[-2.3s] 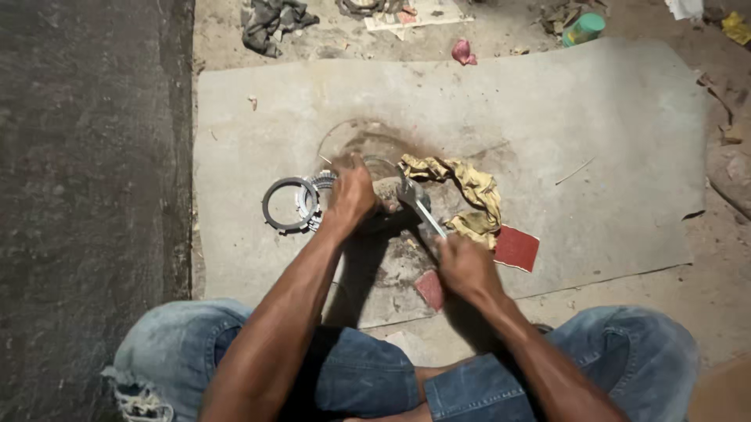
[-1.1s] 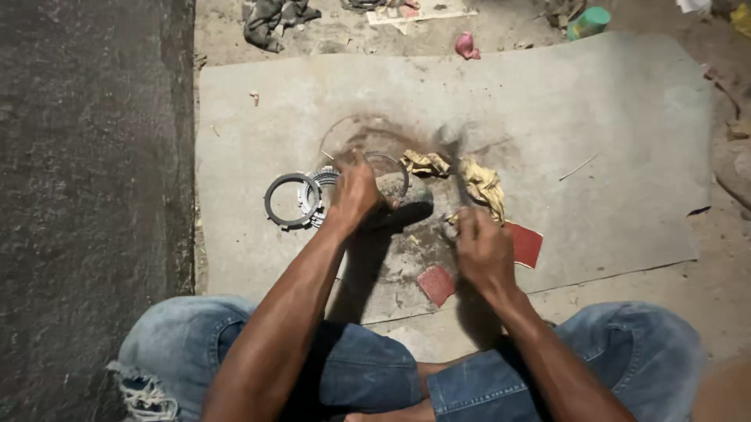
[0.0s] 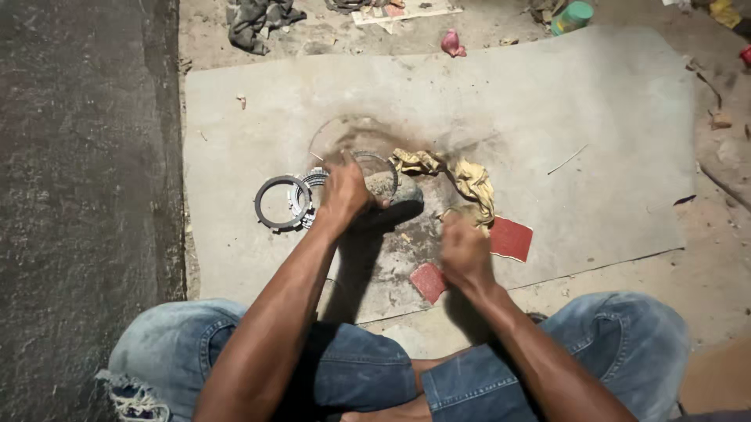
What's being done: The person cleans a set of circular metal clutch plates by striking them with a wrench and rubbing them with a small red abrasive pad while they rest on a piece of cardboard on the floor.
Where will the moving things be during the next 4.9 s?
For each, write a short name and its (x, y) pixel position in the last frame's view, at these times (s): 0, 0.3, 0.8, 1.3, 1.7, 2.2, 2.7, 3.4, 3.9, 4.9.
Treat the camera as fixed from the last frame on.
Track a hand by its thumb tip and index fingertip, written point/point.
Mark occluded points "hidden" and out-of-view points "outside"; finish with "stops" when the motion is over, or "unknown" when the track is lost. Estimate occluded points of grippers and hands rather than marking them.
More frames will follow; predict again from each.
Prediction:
open-ended steel wrench: (459, 195) (470, 179) (422, 209) (458, 177) (460, 175) (419, 214) (449, 188) (440, 195) (418, 212) (420, 207)
left hand: (383, 200)/(337, 150) (361, 180)/(339, 146) (362, 189)/(339, 150) (378, 201)/(340, 153) (374, 196)/(336, 151) (378, 199)/(335, 148) (360, 183)/(340, 147) (384, 201)/(338, 154) (384, 202)/(332, 153) (375, 193)/(335, 156)
right hand: (451, 219)/(445, 234) (465, 212)/(453, 227) (431, 230)/(440, 249) (461, 212)/(451, 223) (459, 207)/(450, 224) (426, 231)/(436, 253) (452, 215)/(448, 228) (442, 222)/(437, 238) (427, 230)/(437, 254) (424, 223)/(432, 241)

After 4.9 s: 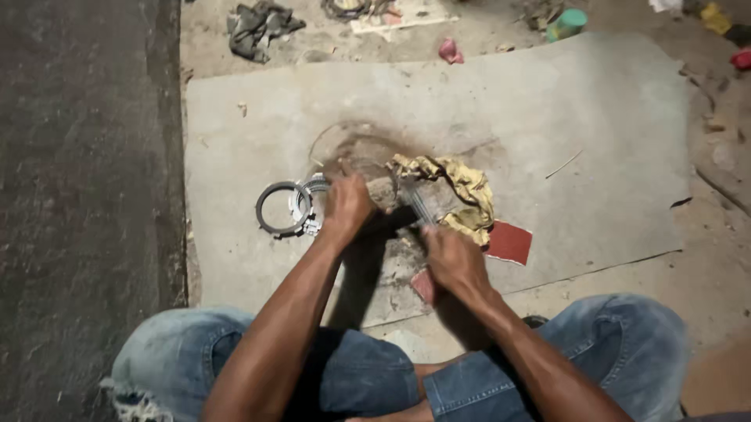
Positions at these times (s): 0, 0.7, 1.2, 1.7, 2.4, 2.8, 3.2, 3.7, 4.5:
open-ended steel wrench: (422, 211) (434, 202) (415, 221) (438, 199) (425, 222) (494, 174) (487, 172) (454, 209) (423, 220)
left hand: (378, 198)/(338, 161) (373, 197)/(336, 156) (369, 191)/(339, 162) (388, 208)/(335, 161) (374, 205)/(349, 159) (361, 187)/(344, 154) (362, 191)/(345, 154) (377, 201)/(346, 155) (376, 200)/(348, 155)
right hand: (427, 226)/(434, 244) (442, 225)/(441, 243) (422, 239)/(436, 260) (444, 218)/(444, 235) (435, 242)/(435, 237) (485, 208)/(474, 213) (479, 211)/(469, 219) (447, 224)/(443, 240) (428, 238)/(435, 252)

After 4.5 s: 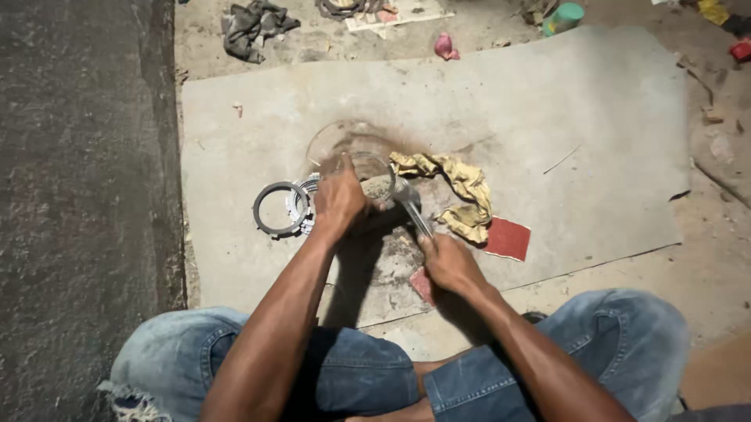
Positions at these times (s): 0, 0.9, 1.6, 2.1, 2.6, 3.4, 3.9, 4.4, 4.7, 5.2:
open-ended steel wrench: (417, 217) (450, 178) (445, 186) (463, 191) (422, 207) (437, 195) (413, 217) (425, 200) (419, 208) (439, 199)
left hand: (369, 198)/(340, 152) (374, 197)/(341, 155) (368, 199)/(338, 153) (366, 197)/(340, 149) (362, 197)/(341, 152) (363, 200)/(339, 156) (363, 198)/(341, 154) (361, 200)/(338, 154) (364, 200)/(340, 154) (356, 189)/(342, 151)
right hand: (421, 235)/(429, 249) (453, 208)/(444, 223) (449, 208)/(443, 218) (447, 215)/(444, 211) (429, 224)/(431, 238) (438, 211)/(431, 229) (419, 232)/(426, 248) (435, 218)/(430, 240) (431, 222)/(431, 241) (437, 217)/(433, 233)

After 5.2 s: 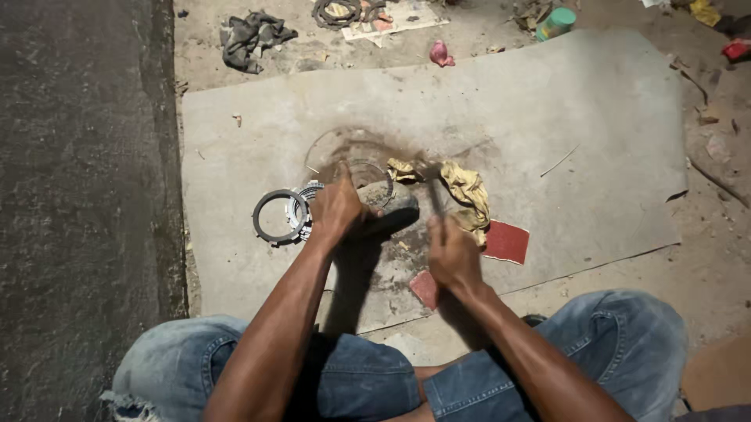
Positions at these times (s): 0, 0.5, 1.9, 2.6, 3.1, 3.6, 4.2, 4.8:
open-ended steel wrench: (437, 203) (423, 212) (410, 216) (421, 214) (422, 211) (448, 185) (421, 206) (408, 220)
left hand: (354, 194)/(340, 157) (368, 212)/(337, 165) (357, 206)/(336, 155) stops
right hand: (434, 220)/(432, 236) (427, 226)/(436, 227) (421, 235)/(426, 244) (426, 225)/(418, 233) (428, 222)/(428, 220) (448, 212)/(437, 211) (432, 220)/(431, 226) (415, 237)/(422, 244)

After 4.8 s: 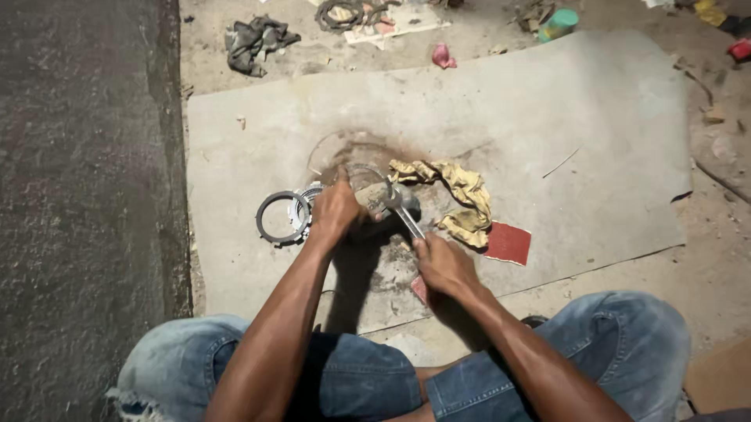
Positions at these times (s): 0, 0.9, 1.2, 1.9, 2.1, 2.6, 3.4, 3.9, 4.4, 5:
open-ended steel wrench: (410, 222) (435, 194) (440, 192) (434, 204) (432, 211) (420, 219) (417, 217) (445, 182) (435, 204) (423, 205)
left hand: (360, 211)/(334, 161) (362, 211)/(338, 167) (359, 211)/(337, 165) (374, 212)/(335, 157) stops
right hand: (417, 239)/(424, 246) (440, 214)/(437, 228) (442, 213)/(440, 224) (439, 220)/(442, 211) (432, 232)/(431, 239) (425, 235)/(428, 238) (425, 238)/(433, 246) (448, 215)/(441, 219) (432, 223)/(430, 225) (428, 223)/(431, 223)

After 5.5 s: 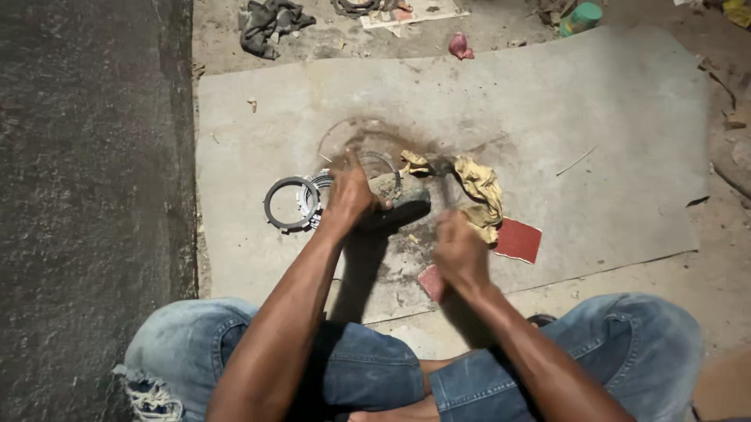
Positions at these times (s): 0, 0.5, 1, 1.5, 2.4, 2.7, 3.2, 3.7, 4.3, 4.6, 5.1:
open-ended steel wrench: (446, 199) (420, 211) (441, 191) (417, 213) (420, 213) (427, 207) (416, 212) (417, 216) (439, 208) (483, 175) (438, 204)
left hand: (384, 204)/(345, 148) (387, 205)/(349, 142) (384, 203)/(341, 147) (385, 205)/(343, 146) (379, 201)/(342, 147) (388, 204)/(340, 146) (386, 208)/(341, 150) (378, 206)/(348, 149) (370, 195)/(345, 145) (369, 195)/(342, 150) (381, 205)/(339, 155)
right hand: (445, 219)/(438, 231) (427, 228)/(429, 240) (441, 216)/(440, 226) (426, 227)/(428, 234) (427, 231)/(433, 245) (432, 227)/(432, 236) (427, 235)/(432, 238) (426, 234)/(427, 226) (436, 221)/(430, 217) (468, 206)/(464, 204) (433, 218)/(434, 225)

